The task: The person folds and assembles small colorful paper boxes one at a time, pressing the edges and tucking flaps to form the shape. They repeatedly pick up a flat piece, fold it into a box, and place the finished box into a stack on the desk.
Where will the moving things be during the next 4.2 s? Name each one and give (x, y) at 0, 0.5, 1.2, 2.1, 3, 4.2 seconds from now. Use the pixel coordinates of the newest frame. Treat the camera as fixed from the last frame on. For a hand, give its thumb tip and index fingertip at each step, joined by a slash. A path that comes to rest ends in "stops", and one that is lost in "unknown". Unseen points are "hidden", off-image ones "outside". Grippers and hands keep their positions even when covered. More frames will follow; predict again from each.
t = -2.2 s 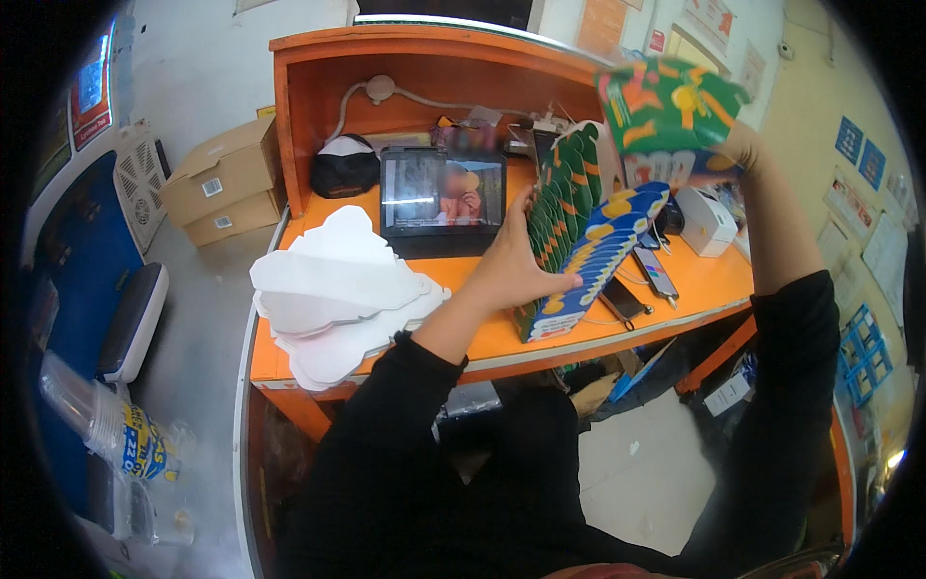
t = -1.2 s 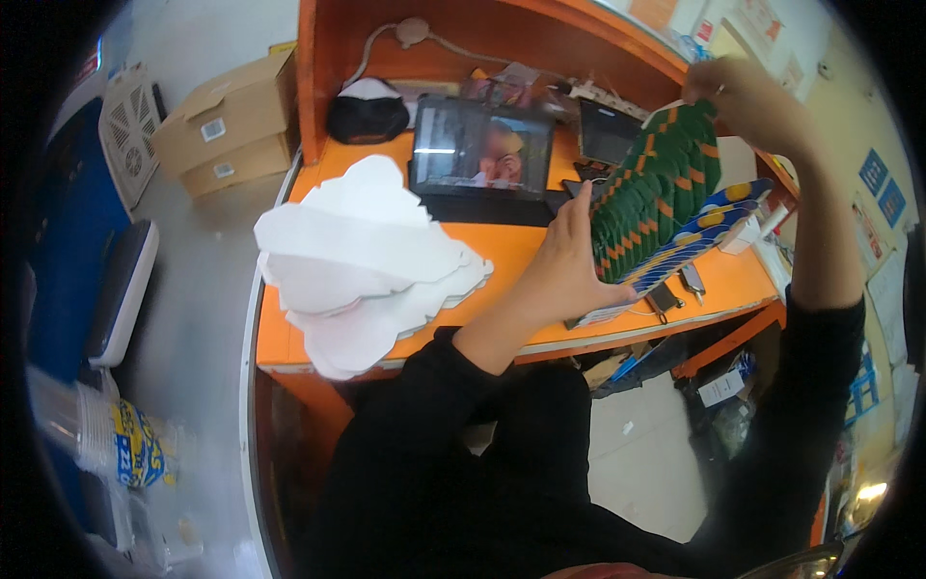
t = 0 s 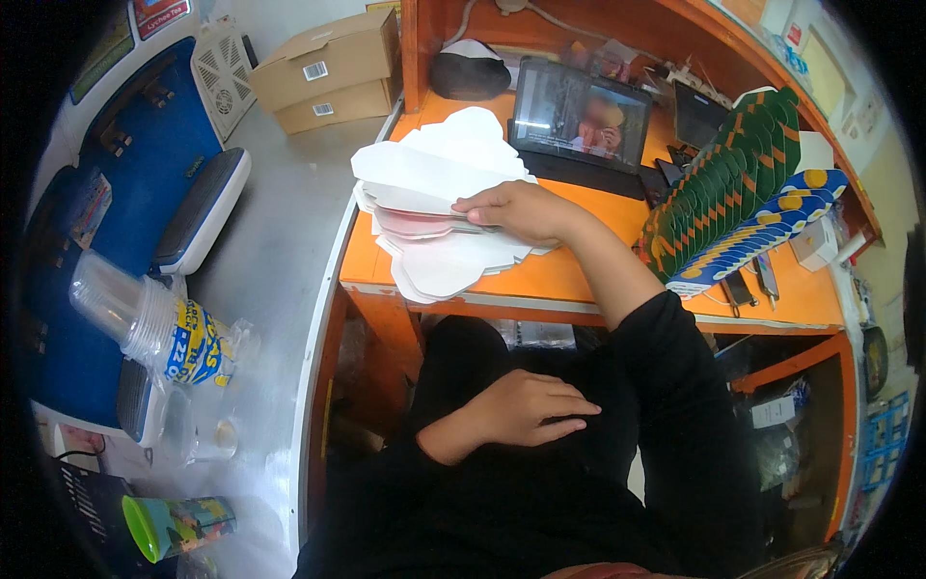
colorful printed paper box: (437, 171) (439, 161) (595, 400) (611, 422) (585, 432) (618, 418)
left hand: (579, 425)/(596, 410) (579, 428)/(595, 412) (557, 435)/(569, 409) (612, 439)/(617, 408) (589, 425)/(591, 421) (615, 414)/(621, 390)
right hand: (467, 221)/(458, 210) (486, 189)/(487, 191) (643, 373)/(660, 349) (648, 413)/(643, 399) (607, 416)/(609, 394) (651, 407)/(648, 388)

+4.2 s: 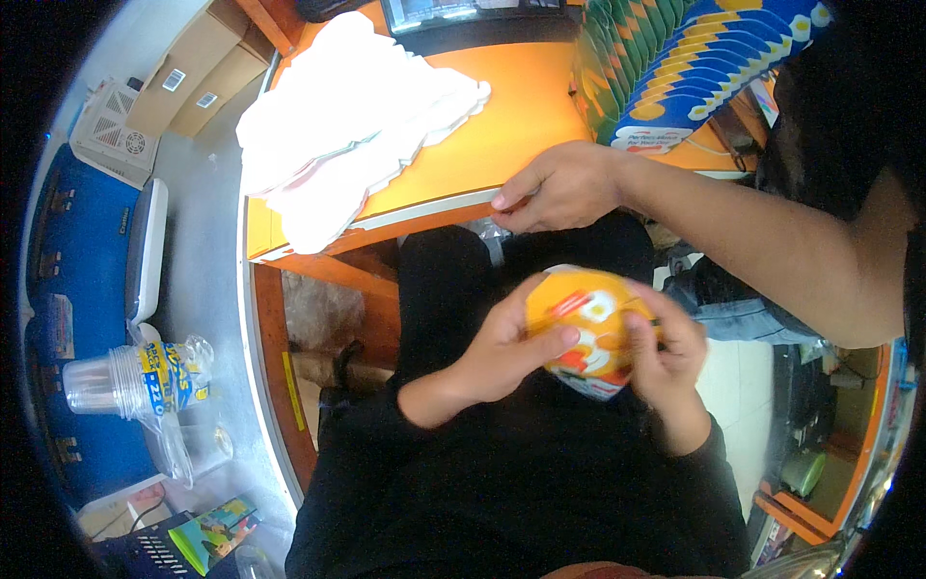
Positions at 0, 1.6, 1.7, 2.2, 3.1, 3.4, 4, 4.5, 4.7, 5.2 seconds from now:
colorful printed paper box: (590, 330) (535, 314) (543, 310) (523, 301) (565, 351) (567, 342) (558, 308) (543, 321) (559, 342) (566, 371)
left hand: (578, 330)/(589, 291) (542, 329)/(552, 313) (545, 325)/(555, 310) (550, 357)/(555, 337) (559, 385)/(581, 360) (502, 312)/(574, 325) (552, 316)/(566, 303) (547, 339)/(563, 314) (564, 368)/(577, 328) (544, 391)/(567, 381)
right hand: (634, 311)/(628, 283) (580, 347)/(599, 346) (583, 347)/(601, 346) (564, 346)/(588, 279) (577, 357)/(587, 310) (620, 372)/(604, 368) (591, 336)/(606, 334) (558, 357)/(578, 307) (564, 357)/(572, 288) (587, 354)/(569, 328)

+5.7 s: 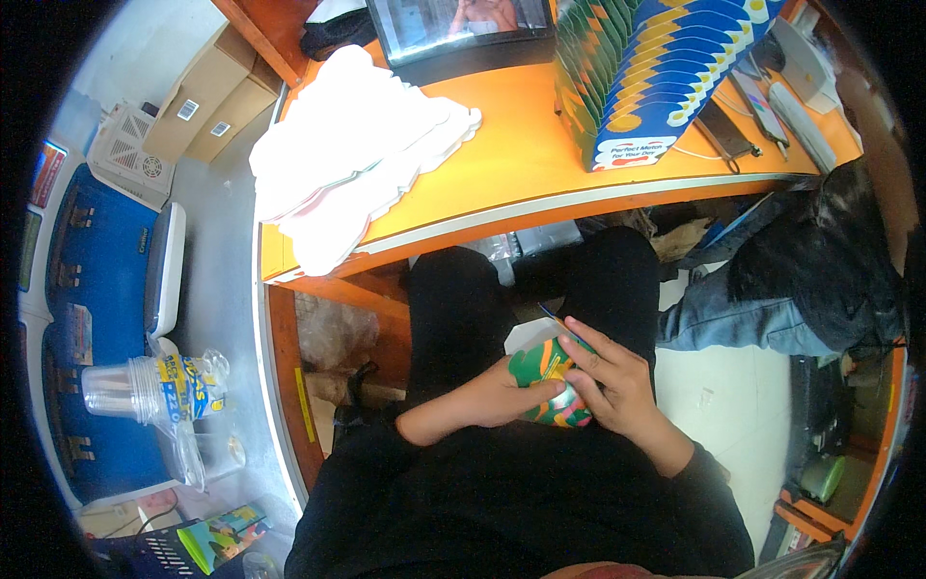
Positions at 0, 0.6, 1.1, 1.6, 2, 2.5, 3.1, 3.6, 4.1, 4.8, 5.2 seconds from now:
colorful printed paper box: (550, 376) (555, 375) (559, 379) (566, 320) (563, 304) (562, 382) hidden hidden outside hidden hidden
colorful printed paper box: (347, 133) (347, 133) (347, 133) (347, 133) (347, 133) (347, 133) (347, 133) (347, 133) (347, 133) (347, 133) (324, 146)
left hand: (560, 386)/(570, 375) (563, 384)/(572, 365) (570, 388)/(580, 372) (519, 371)/(442, 222) (547, 375)/(476, 236) (472, 356)/(567, 301) (663, 54)/outside (711, 57)/outside (696, 59)/outside (518, 357)/(530, 344) (468, 374)/(486, 354)
right hand: (574, 370)/(564, 335) (585, 363)/(575, 327) (582, 370)/(578, 313) (571, 387)/(627, 263) (562, 380)/(612, 259) (660, 400)/(633, 388) unknown

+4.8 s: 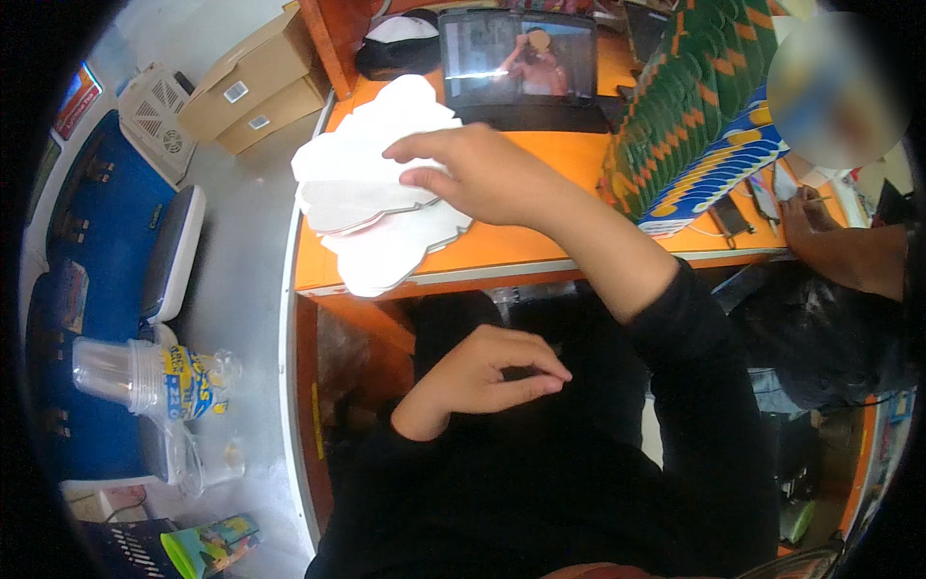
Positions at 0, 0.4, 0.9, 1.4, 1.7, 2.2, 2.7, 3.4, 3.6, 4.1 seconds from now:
colorful printed paper box: (376, 166) (367, 172) (356, 171) (522, 319) (560, 355) (554, 409) (561, 387) (561, 373) (562, 370) (554, 395)
left hand: (552, 388)/(562, 378) (501, 403)/(518, 386) (502, 404)/(521, 381) (356, 340)/(464, 330) (510, 399)/(528, 371) (542, 363)/(561, 386) (554, 400)/(559, 386) (554, 388)/(554, 377) (554, 387)/(554, 374) (560, 404)/(569, 387)
right hand: (404, 177)/(395, 157) (389, 203)/(381, 189) (395, 179)/(397, 179) (594, 261)/(592, 254) (576, 328)/(624, 271) (574, 393)/(569, 374) (579, 398)/(561, 381) (562, 394)/(566, 363) (570, 392)/(568, 362) (577, 398)/(564, 363)

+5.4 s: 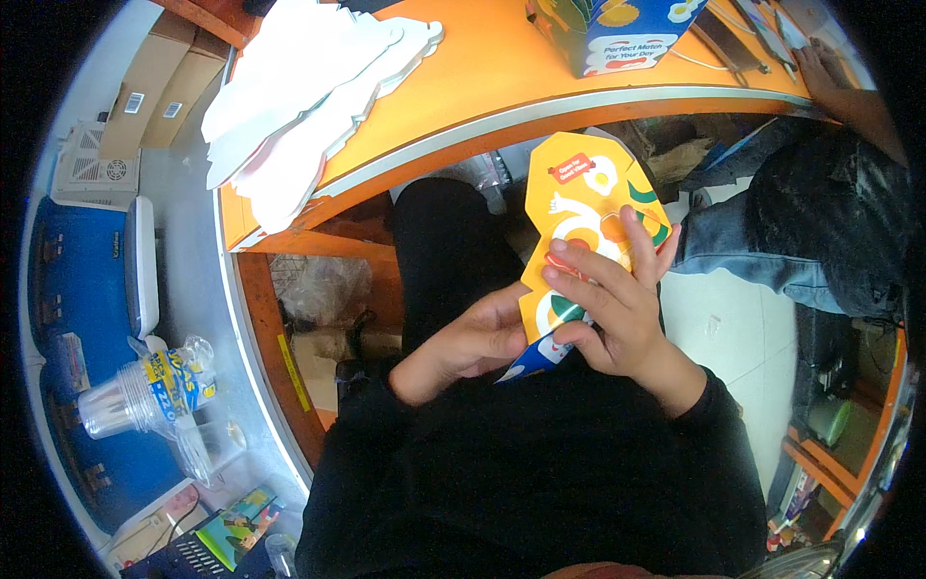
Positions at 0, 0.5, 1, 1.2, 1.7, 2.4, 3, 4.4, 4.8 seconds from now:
colorful printed paper box: (590, 246) (541, 291) (515, 270) (512, 265) (518, 274) (510, 275) (538, 289) (539, 245) (526, 246)
left hand: (524, 347)/(571, 294) (448, 274)/(557, 253) (523, 269)/(527, 240) (519, 258)/(522, 233) (533, 281)/(548, 250) (524, 288)/(529, 248) (530, 321)/(553, 286) (525, 253)/(542, 241) (547, 299)/(547, 241)
right hand: (551, 340)/(548, 269) (553, 363)/(545, 346) (581, 298)/(599, 282) (580, 285)/(604, 281) (555, 300)/(572, 229) (590, 264)/(547, 247) (553, 325)/(570, 234) (568, 285)/(595, 280) (544, 308)/(570, 246)

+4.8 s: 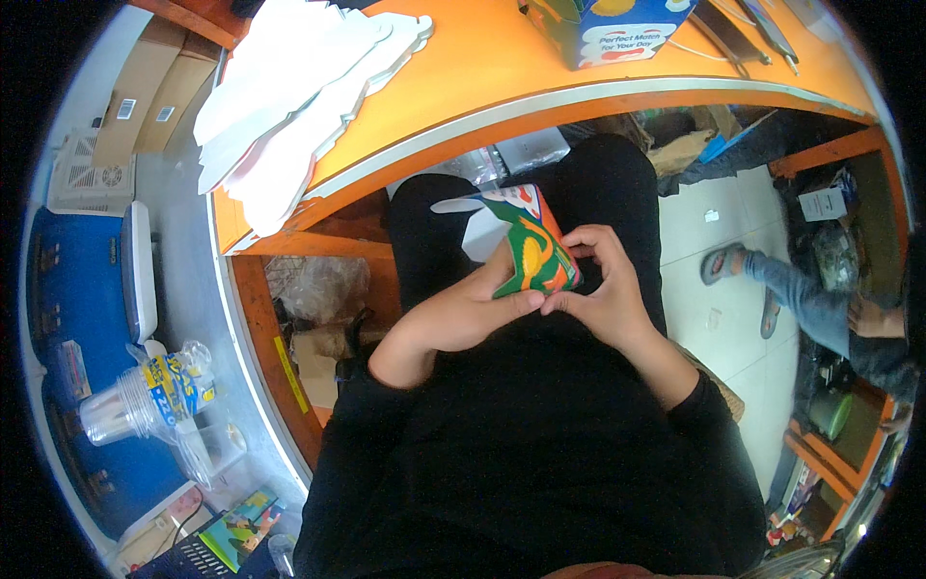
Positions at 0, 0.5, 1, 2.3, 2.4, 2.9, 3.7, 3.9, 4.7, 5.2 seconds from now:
colorful printed paper box: (521, 243) (539, 302) (547, 311) (559, 328) (562, 330) (543, 258) (532, 307) (532, 357) hidden hidden
left hand: (543, 297)/(543, 238) (523, 303)/(564, 291) (557, 314)/(563, 297) (576, 344)/(590, 314) (579, 344)/(593, 314) (542, 257)/(539, 207) (431, 352)/(501, 185) (428, 358)/(540, 219) unknown
right hand: (540, 306)/(566, 242) (568, 279)/(540, 253) (575, 301)/(551, 250) (589, 323)/(558, 265) (586, 325)/(553, 265) (549, 328)/(567, 203) (707, 371)/(655, 228) (691, 428)/(636, 398) unknown

